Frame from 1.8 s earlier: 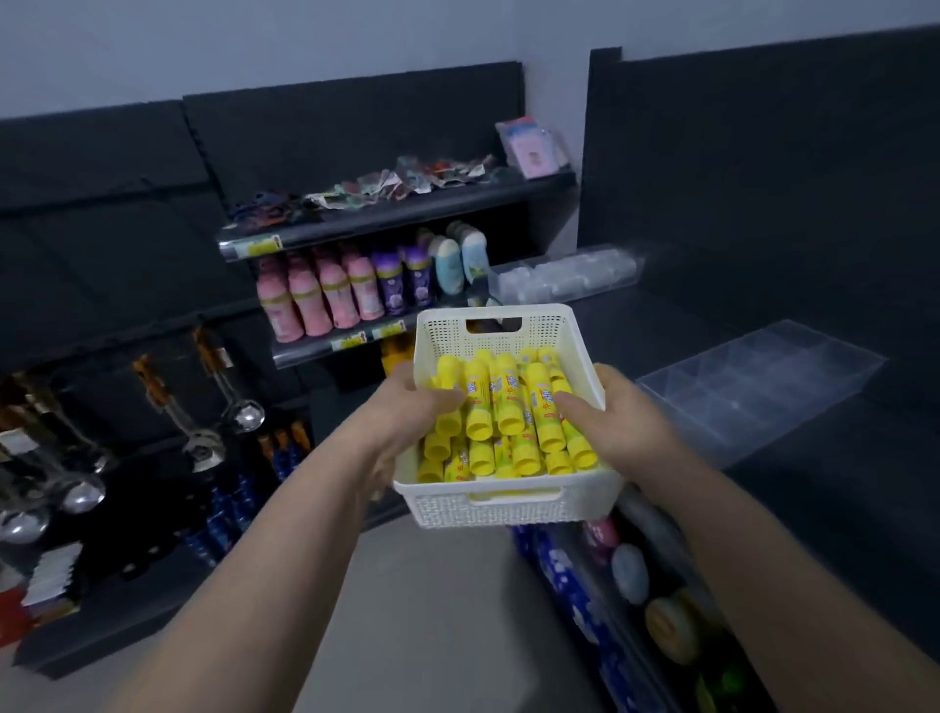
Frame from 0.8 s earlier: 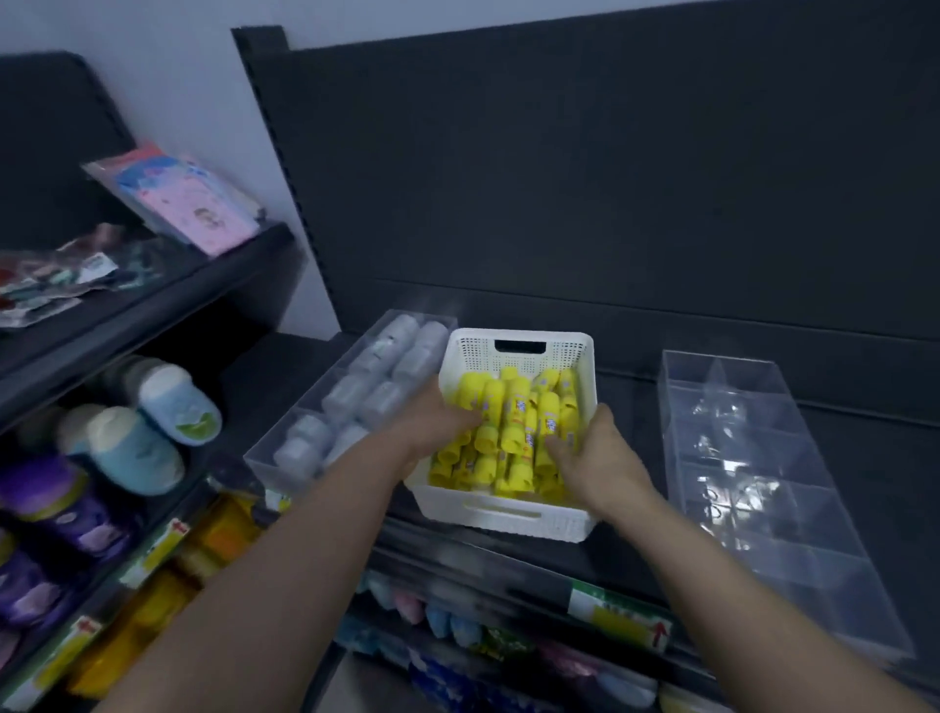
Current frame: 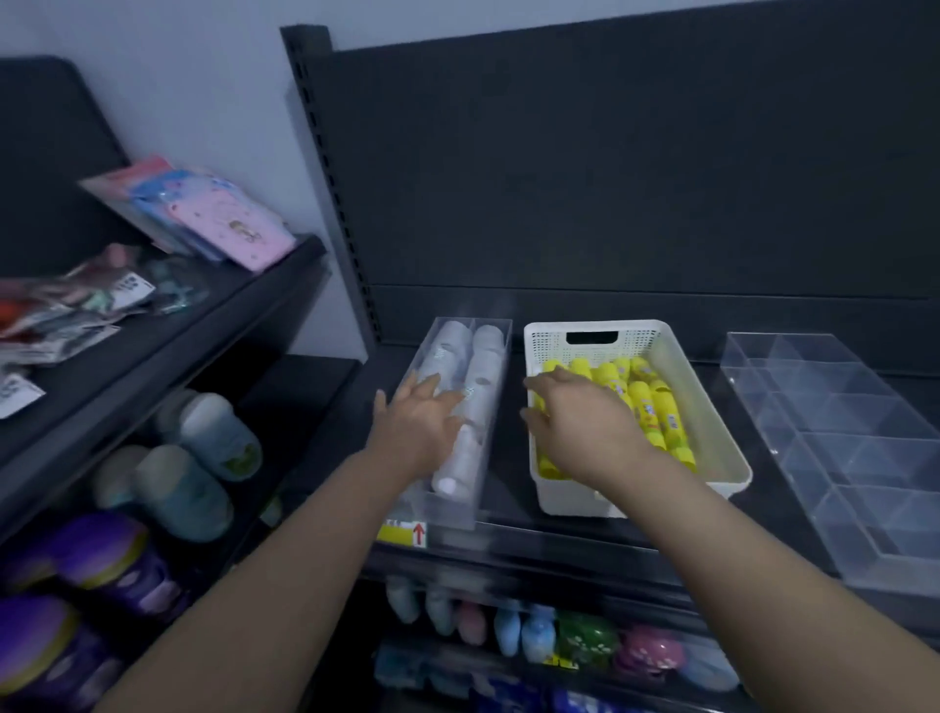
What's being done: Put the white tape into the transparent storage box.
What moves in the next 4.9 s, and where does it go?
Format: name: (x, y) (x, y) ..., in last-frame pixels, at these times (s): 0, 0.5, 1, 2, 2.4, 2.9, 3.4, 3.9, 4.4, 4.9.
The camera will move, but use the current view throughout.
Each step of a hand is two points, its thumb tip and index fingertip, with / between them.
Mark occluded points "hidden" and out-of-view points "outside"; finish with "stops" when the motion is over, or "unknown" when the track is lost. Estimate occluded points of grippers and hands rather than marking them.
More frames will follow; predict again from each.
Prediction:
clear box of white tape rolls: (448, 416) (423, 416) (412, 412) (395, 409) stops
clear divided storage box: (844, 441) (844, 441) (844, 441) (812, 451) (761, 448) (765, 440) stops
yellow glue stick: hidden hidden hidden hidden hidden hidden hidden (501, 347) (518, 349) (672, 319)
yellow glue stick: hidden hidden hidden hidden hidden hidden hidden hidden (551, 374) (733, 317)
left hand: (459, 410)/(462, 387) (421, 417)/(425, 394) (441, 394)/(450, 367) (720, 414)/(714, 384) (679, 406)/(673, 366) (544, 373)/(546, 360) (597, 357)/(566, 344) (510, 310)/(506, 326) (530, 311)/(527, 307) (672, 289)/(674, 274)
right hand: (523, 402)/(527, 381) (441, 433)/(457, 410) (479, 418)/(483, 414) (835, 444)/(817, 414) (773, 437)/(761, 411) (700, 411)/(680, 407) (695, 372)/(677, 367) (589, 363)/(577, 349) (535, 393)/(537, 363) (755, 297)/(762, 271)

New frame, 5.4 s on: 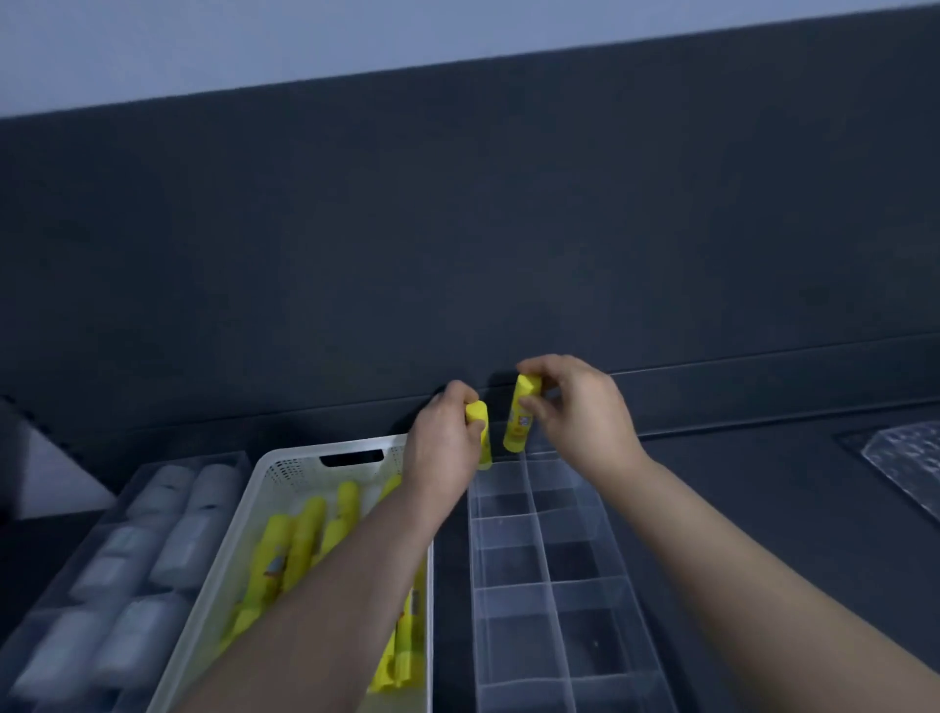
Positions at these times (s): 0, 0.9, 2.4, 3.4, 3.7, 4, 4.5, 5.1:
yellow glue stick: (521, 413) (501, 428) stops
yellow glue stick: hidden hidden hidden (301, 539) (364, 511) (503, 436) (532, 433) (525, 427)
yellow glue stick: hidden hidden hidden (334, 616) (397, 521) (560, 440) (576, 411) (554, 429)
left hand: (479, 422)/(473, 401) (331, 487)/(340, 475) (346, 539)/(333, 523) (281, 521)/(287, 497) (353, 469)/(342, 459) (495, 415)/(489, 386) (541, 411)/(535, 384) (451, 419)/(465, 404)
right hand: (527, 398)/(519, 366) (439, 491)/(425, 478) (408, 546)/(390, 526) (315, 633)/(339, 582) (398, 487)/(400, 446) (571, 428)/(564, 388) (581, 408)/(573, 369) (559, 418)/(542, 387)

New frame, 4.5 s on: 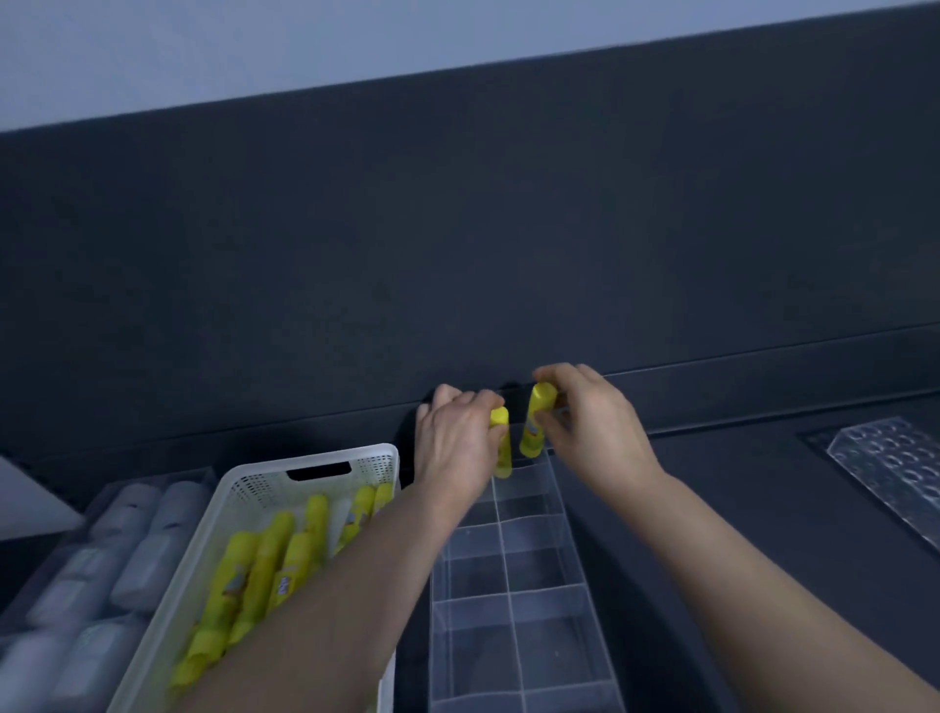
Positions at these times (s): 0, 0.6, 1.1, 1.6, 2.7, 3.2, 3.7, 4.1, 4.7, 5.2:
yellow glue stick: (538, 419) (520, 436) (514, 427) stops
yellow glue stick: hidden hidden hidden (326, 570) (404, 470) (447, 484) stops
yellow glue stick: hidden hidden hidden hidden (459, 460) (483, 461) (473, 477) stops
yellow glue stick: hidden hidden hidden hidden hidden hidden hidden hidden (363, 517) (256, 496)
left hand: (507, 419)/(501, 392) (413, 430)/(427, 415) (332, 554)/(335, 539) (316, 534)/(297, 512) (381, 445)/(382, 417) (446, 468)/(444, 434) (348, 470)/(358, 443) (301, 507)/(311, 492) (370, 501)/(332, 477) (241, 476)/(236, 462)
right hand: (544, 415)/(535, 377) (524, 426)/(507, 395) (373, 542)/(368, 534) (369, 538)/(364, 521) (441, 443)/(443, 410) (482, 452)/(476, 419) (462, 478)/(457, 427) (378, 536)/(373, 528) (376, 543)/(381, 530) (353, 513)/(353, 499)

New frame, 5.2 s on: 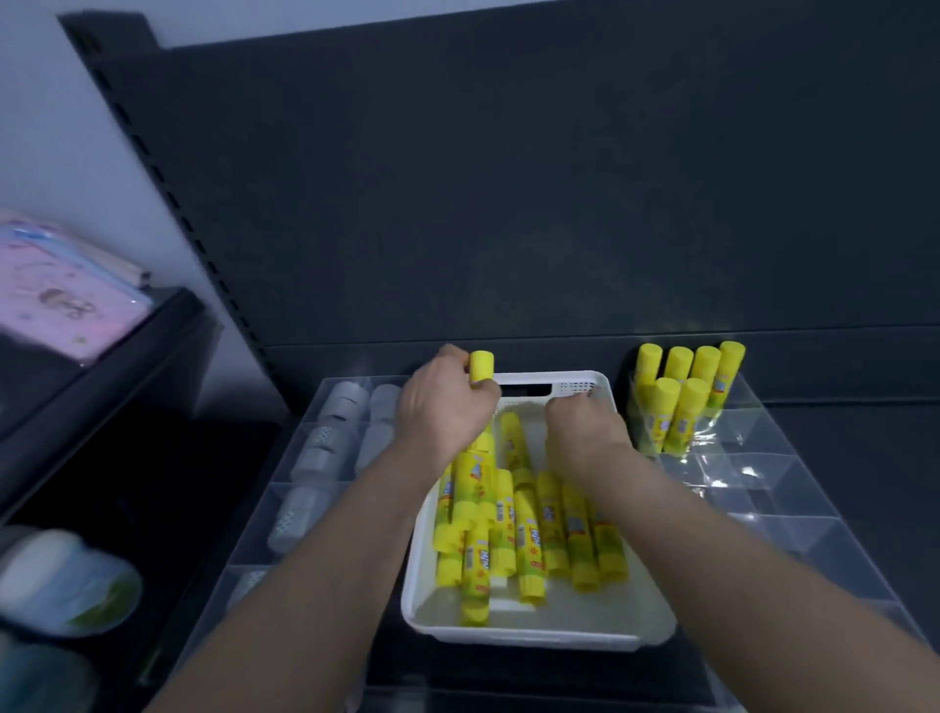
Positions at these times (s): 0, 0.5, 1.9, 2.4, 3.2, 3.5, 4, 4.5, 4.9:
yellow glue stick: (480, 400) (557, 389) (725, 409) stops
yellow glue stick: hidden (639, 412) (756, 419) stops
yellow glue stick: hidden hidden hidden hidden (457, 446) (435, 445) (575, 427) (685, 467) (679, 460)
yellow glue stick: hidden hidden hidden hidden hidden (482, 460) (648, 427) (767, 453) (715, 467)
left hand: (483, 377)/(471, 366) (560, 369)/(554, 337) (665, 376)/(677, 356) (475, 414)/(477, 395) (461, 408)/(442, 399) (434, 410)/(430, 395) (577, 393)/(575, 370) (692, 451)/(701, 421) (633, 425)/(646, 398)
right hand: (563, 429)/(556, 418) (635, 398)/(638, 354) (765, 395)/(753, 348) (607, 453)/(587, 435) (575, 459)/(547, 440) (476, 443)/(489, 424) (649, 398)/(649, 358) (779, 444)/(776, 397) (729, 455)/(703, 416)

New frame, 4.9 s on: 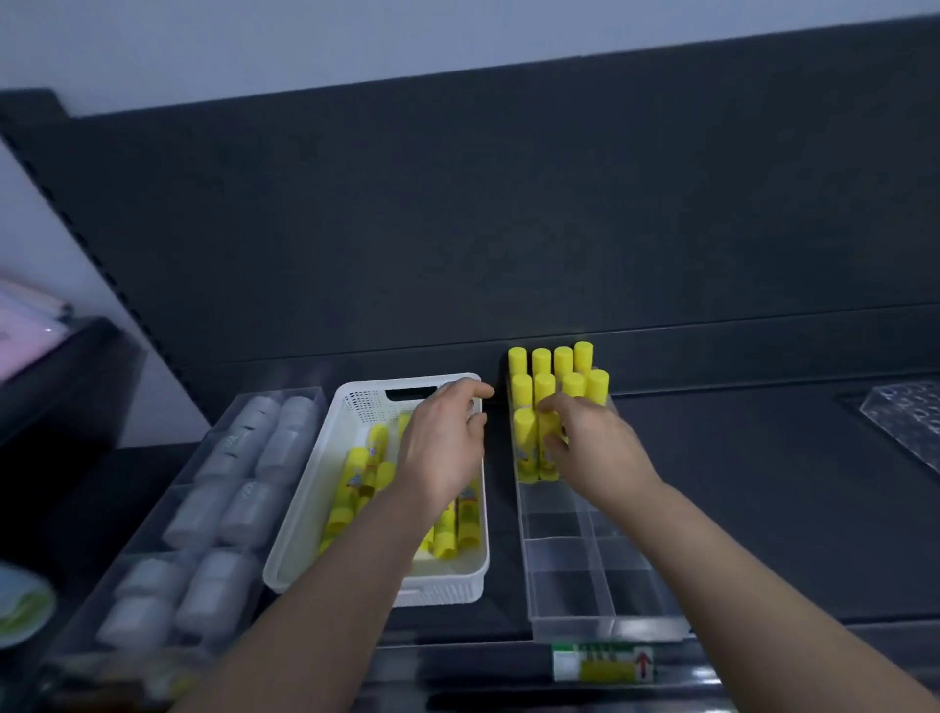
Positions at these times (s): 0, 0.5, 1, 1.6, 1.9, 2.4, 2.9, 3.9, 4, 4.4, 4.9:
yellow glue stick: hidden hidden hidden (329, 439) (333, 432) (527, 396) (588, 443) (582, 438) stops
yellow glue stick: hidden hidden hidden (389, 444) (381, 450) (581, 413) (631, 421) (609, 438) stops
left hand: (475, 410)/(488, 388) (333, 405)/(352, 391) (347, 454)/(356, 443) (323, 411)/(322, 379) (325, 404)/(327, 370) (528, 374)/(524, 348) (596, 417)/(602, 394) (371, 439)/(387, 427) (372, 457)/(384, 444) (404, 481)/(390, 462) (412, 489)/(394, 477)
right hand: (555, 431)/(539, 401) (465, 431)/(445, 417) (443, 475)/(423, 463) (375, 472)/(388, 450) (355, 465)/(389, 425) (577, 400)/(582, 358) (635, 415)/(630, 380) (480, 462)/(463, 445) (474, 472)/(459, 456) (465, 477)/(461, 454) (461, 466)/(445, 442)

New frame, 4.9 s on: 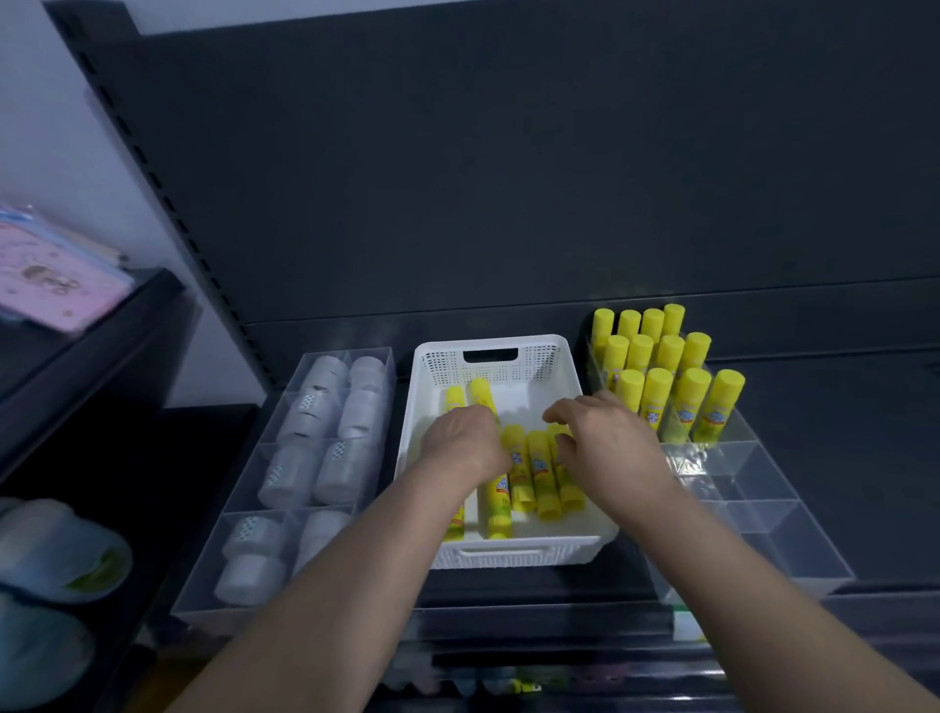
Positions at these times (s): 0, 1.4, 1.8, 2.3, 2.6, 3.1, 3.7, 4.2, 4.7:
yellow glue stick: (498, 492) (442, 416) (599, 392) (652, 458) (651, 447) stops
yellow glue stick: (519, 469) (506, 442) (669, 402) (733, 435) (695, 455) (688, 450) (681, 444) stops
yellow glue stick: (543, 475) (543, 475) (543, 475) (543, 475) (543, 475) (543, 475) (523, 480) (463, 432) (473, 401)
yellow glue stick: (567, 468) (567, 468) (567, 468) (567, 468) (567, 468) (567, 468) (567, 468) (553, 442) (537, 415)
left hand: (505, 451)/(484, 439) (451, 381)/(449, 360) (594, 363)/(590, 338) (646, 438)/(654, 404) (609, 410)/(622, 381) (498, 427)/(502, 408) (534, 450)/(516, 440) (473, 409)/(474, 372) (480, 377)/(483, 337)
right hand: (567, 428)/(545, 404) (497, 421)/(499, 392) (680, 380)/(688, 356) (738, 417)/(737, 382) (693, 438)/(679, 399) (659, 431)/(634, 410) (610, 461)/(597, 443) (547, 444)/(539, 431) (530, 421)/(534, 367)

